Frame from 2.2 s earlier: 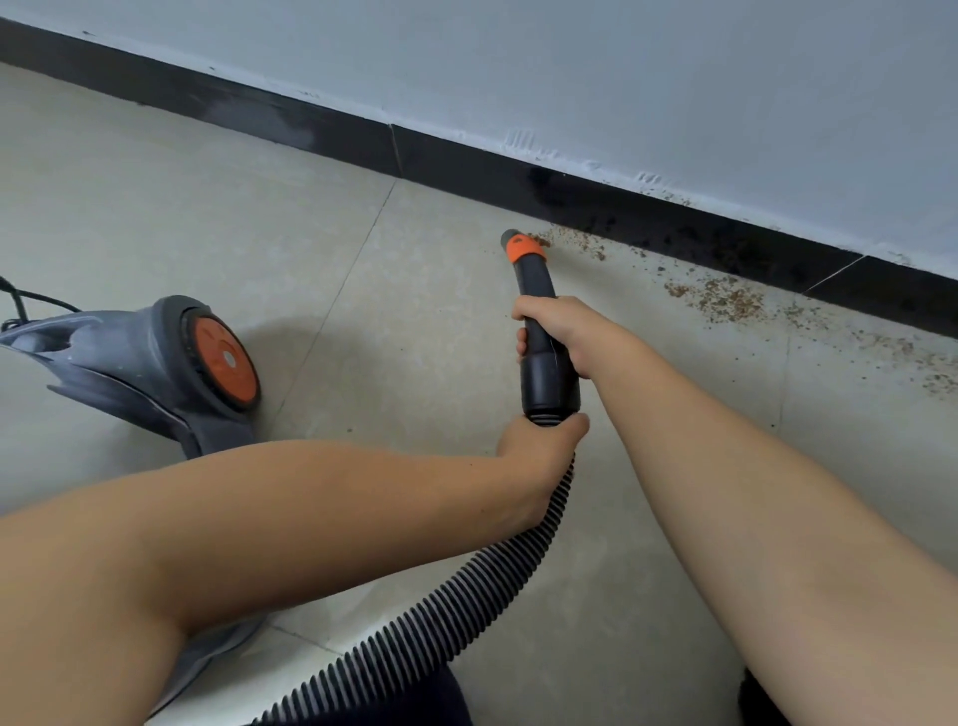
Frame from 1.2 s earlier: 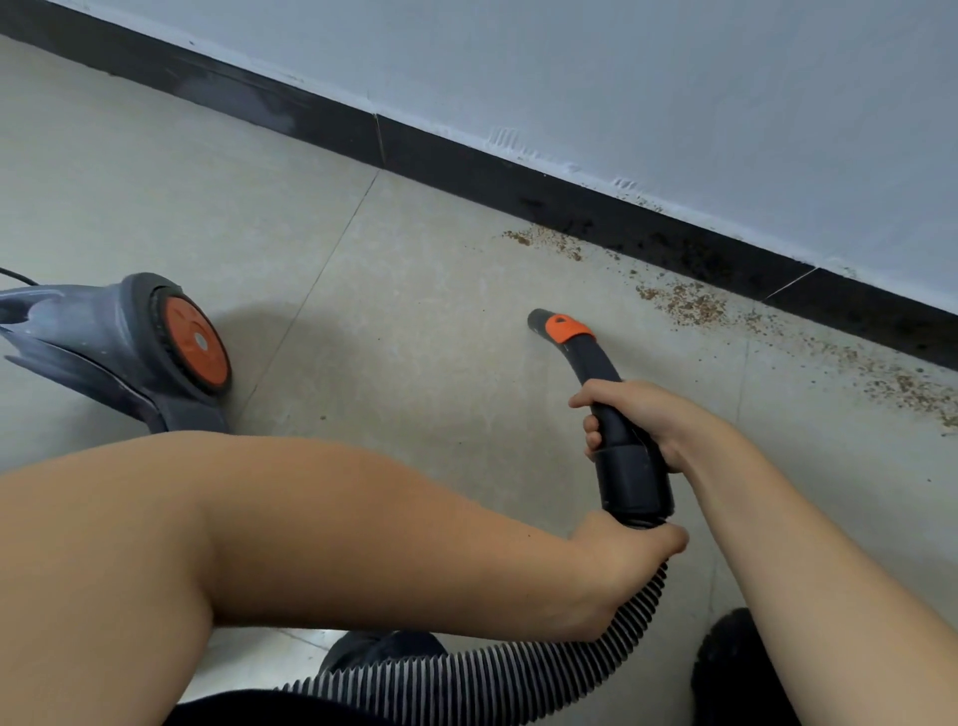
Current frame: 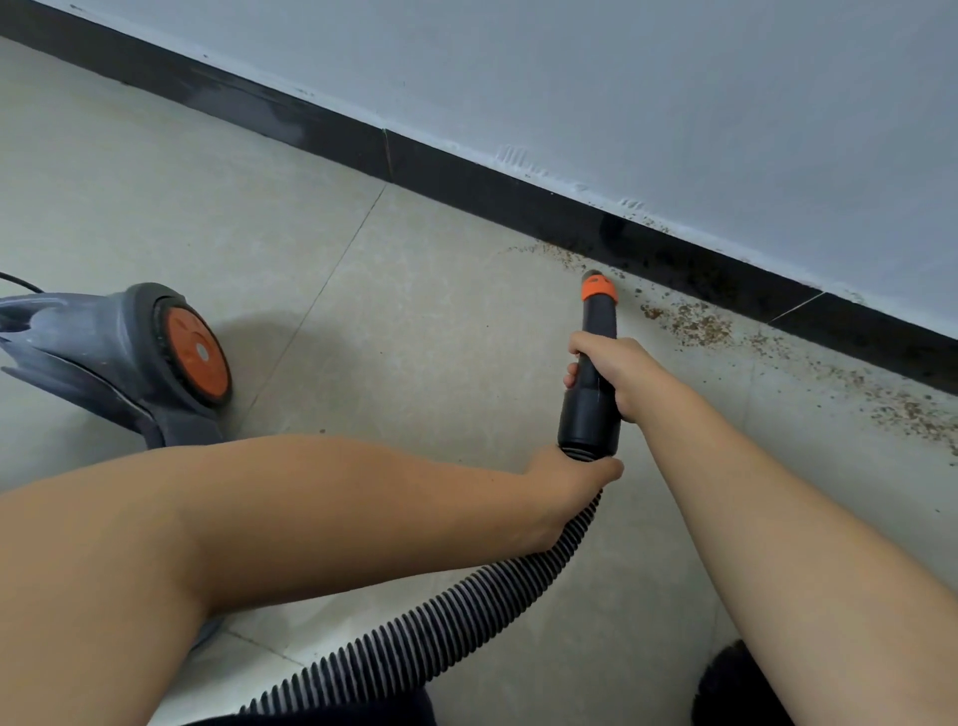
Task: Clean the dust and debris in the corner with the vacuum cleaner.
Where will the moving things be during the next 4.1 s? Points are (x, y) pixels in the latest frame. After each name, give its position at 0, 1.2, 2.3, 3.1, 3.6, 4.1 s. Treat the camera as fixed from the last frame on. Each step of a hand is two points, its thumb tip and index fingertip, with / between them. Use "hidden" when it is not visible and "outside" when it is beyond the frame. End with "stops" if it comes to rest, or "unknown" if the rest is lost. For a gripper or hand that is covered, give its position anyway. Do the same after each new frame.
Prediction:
ribbed vacuum hose with black and orange nozzle: (590, 421) (581, 402) (630, 491) (794, 623) (835, 698) (763, 567)
left hand: (619, 469)/(603, 469) (613, 442)/(600, 445) (664, 540)/(646, 541) (842, 708)/(808, 692) outside (810, 639)/(778, 624)
right hand: (564, 355)/(570, 355) (554, 336)/(561, 335) (603, 411)/(613, 409) (763, 528)/(774, 535) (779, 581)/(781, 583) (729, 482)/(733, 484)

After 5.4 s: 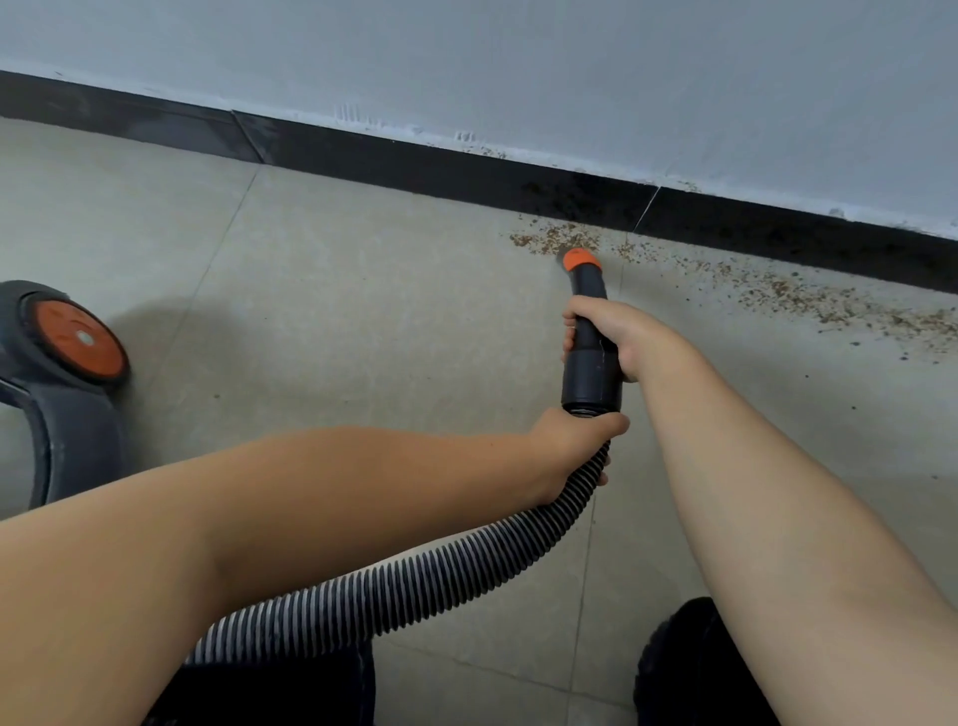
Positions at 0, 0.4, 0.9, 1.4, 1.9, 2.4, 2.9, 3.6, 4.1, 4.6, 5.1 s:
ribbed vacuum hose with black and orange nozzle: (591, 382) (546, 358) (606, 363) (534, 352) (609, 373) (591, 354) (627, 356) (548, 340) (650, 412) (692, 397) (685, 407)
left hand: (624, 424)/(608, 427) (580, 392)/(565, 399) (635, 405)/(616, 410) (569, 383)/(555, 389) (639, 412)/(620, 418) (624, 390)/(608, 395) (653, 394)/(637, 396) (581, 371)/(570, 377) (686, 460)/(670, 461) (714, 448)/(689, 446) (707, 457)/(688, 457)
right hand: (558, 322)/(564, 324) (509, 302)/(517, 303) (582, 305)/(590, 307) (497, 297)/(503, 296) (588, 314)/(594, 314) (557, 298)/(563, 300) (601, 299)/(609, 299) (510, 286)/(517, 286) (614, 346)/(621, 346) (674, 335)/(680, 339) (663, 339)/(668, 342)

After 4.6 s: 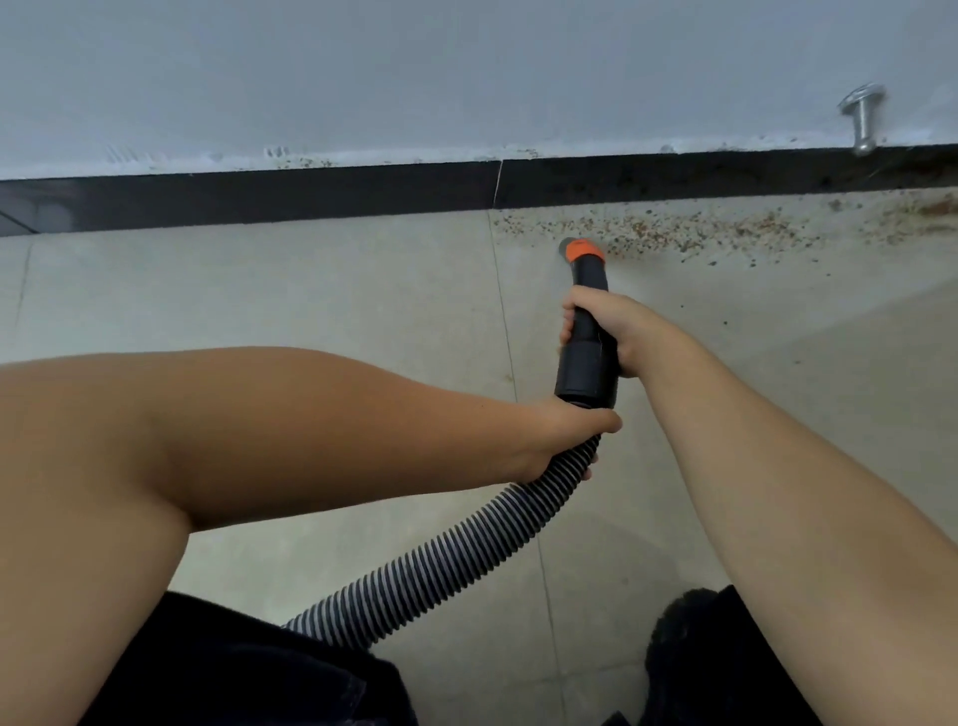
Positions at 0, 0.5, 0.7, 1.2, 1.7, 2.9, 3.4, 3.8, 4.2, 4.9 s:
ribbed vacuum hose with black and orange nozzle: (587, 374) (584, 384) (627, 409) (609, 375) (677, 365) (631, 354) (661, 334) (619, 341) (638, 339) (613, 341)
left hand: (618, 422)/(595, 426) (615, 430)/(598, 434) (654, 460)/(633, 460) (646, 421)/(625, 430) (705, 411)/(682, 417) (679, 386)/(666, 393) (701, 369)/(680, 374) (664, 368)/(651, 374) (684, 368)/(669, 374) (658, 372)/(643, 381)
right hand: (555, 314)/(562, 317) (547, 321)/(552, 322) (602, 344)/(611, 344) (573, 316)/(579, 319) (651, 307)/(660, 310) (580, 305)/(583, 306) (625, 280)/(627, 280) (569, 288)/(570, 288) (586, 291)/(587, 291) (567, 290)/(569, 290)

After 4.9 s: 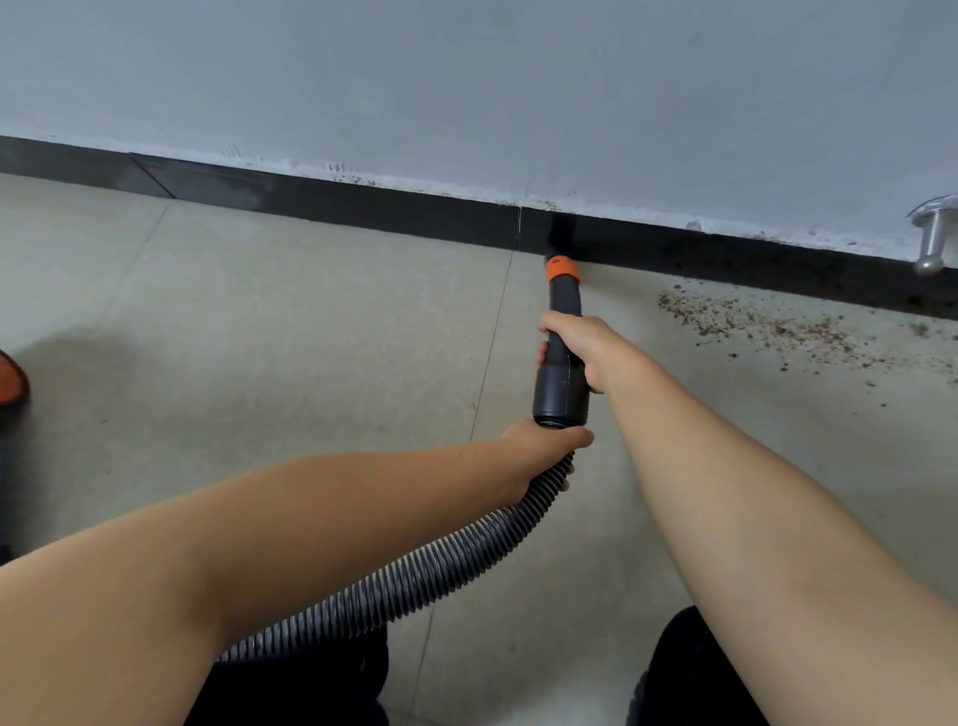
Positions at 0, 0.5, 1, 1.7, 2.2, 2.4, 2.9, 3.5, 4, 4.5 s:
ribbed vacuum hose with black and orange nozzle: (561, 395) (599, 410) (569, 390) (671, 570) (814, 672) (833, 711) (755, 533) (904, 561) (901, 542) (858, 546)
left hand: (591, 438)/(574, 441) (623, 458)/(603, 457) (593, 438)/(572, 436) (707, 651)/(675, 640) outside outside (795, 606)/(772, 603) (937, 636)/(886, 610) (947, 623)/(902, 604) (893, 607)/(866, 605)
right hand: (534, 334)/(541, 336) (585, 345)/(592, 346) (557, 325)/(569, 322) (643, 476)/(654, 475) (803, 569)/(812, 574) (805, 588)/(822, 592) (718, 443)/(727, 441) (880, 475)/(888, 485) (859, 452)/(872, 458) (823, 455)/(837, 457)

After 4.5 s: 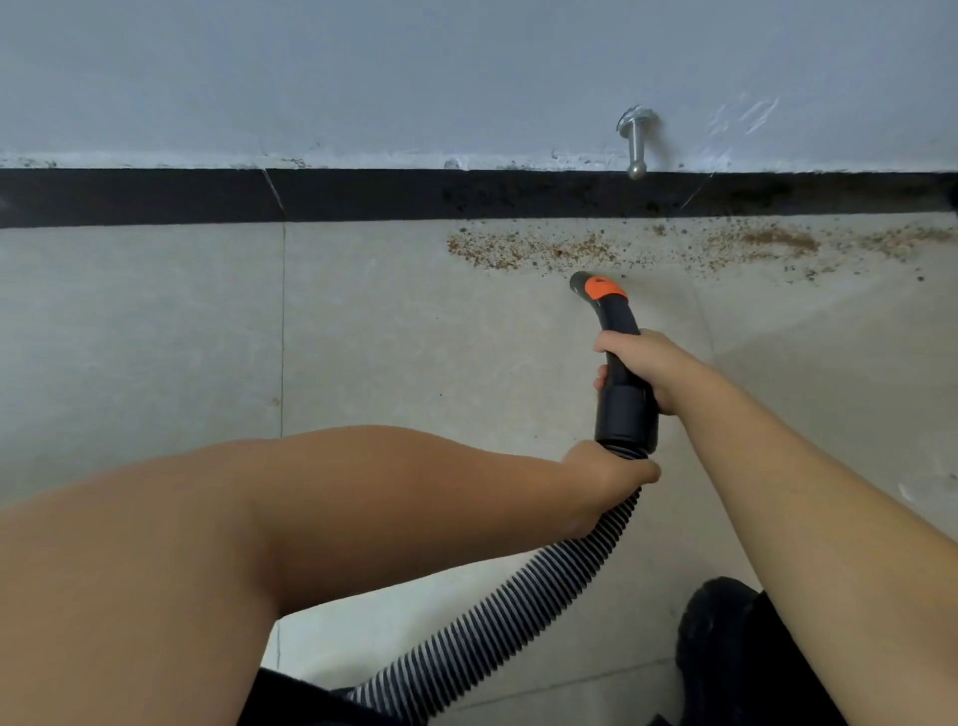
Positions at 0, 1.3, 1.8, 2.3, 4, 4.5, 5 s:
ribbed vacuum hose with black and orange nozzle: (626, 421) (655, 373) (600, 361) (532, 342) (620, 405) (608, 405) (607, 402)
left hand: (653, 460)/(631, 467) (680, 409)/(658, 416) (636, 402)/(619, 409) (567, 383)/(554, 391) (668, 464)/(641, 468) unknown
right hand: (593, 352)/(604, 351) (624, 317)/(635, 315) (551, 308)/(560, 304) (488, 292)/(498, 284) (563, 350)/(574, 345) (544, 352)/(549, 345) (564, 342)/(571, 339)

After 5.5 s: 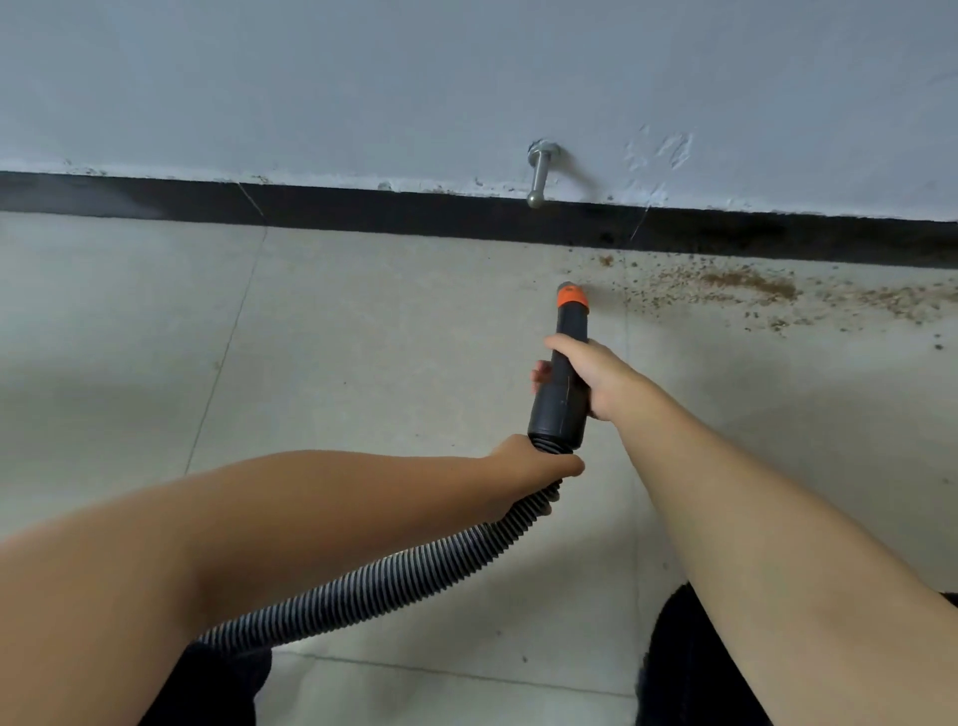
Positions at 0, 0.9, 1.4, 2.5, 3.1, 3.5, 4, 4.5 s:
ribbed vacuum hose with black and orange nozzle: (558, 416) (634, 460) (648, 462) (653, 414) (640, 397) (657, 393) (650, 374) (661, 368)
left hand: (579, 469)/(562, 469) (670, 519)/(646, 519) (688, 526)/(661, 526) (686, 466)/(664, 465) (670, 447)/(651, 447) (681, 442)/(661, 442) (678, 420)/(657, 422) (682, 409)/(658, 411)
right hand: (537, 346)/(547, 351) (602, 390)/(609, 395) (608, 393)/(617, 403) (620, 351)/(627, 358) (608, 337)/(614, 340) (632, 332)/(637, 337) (623, 316)/(630, 320) (641, 309)/(651, 316)

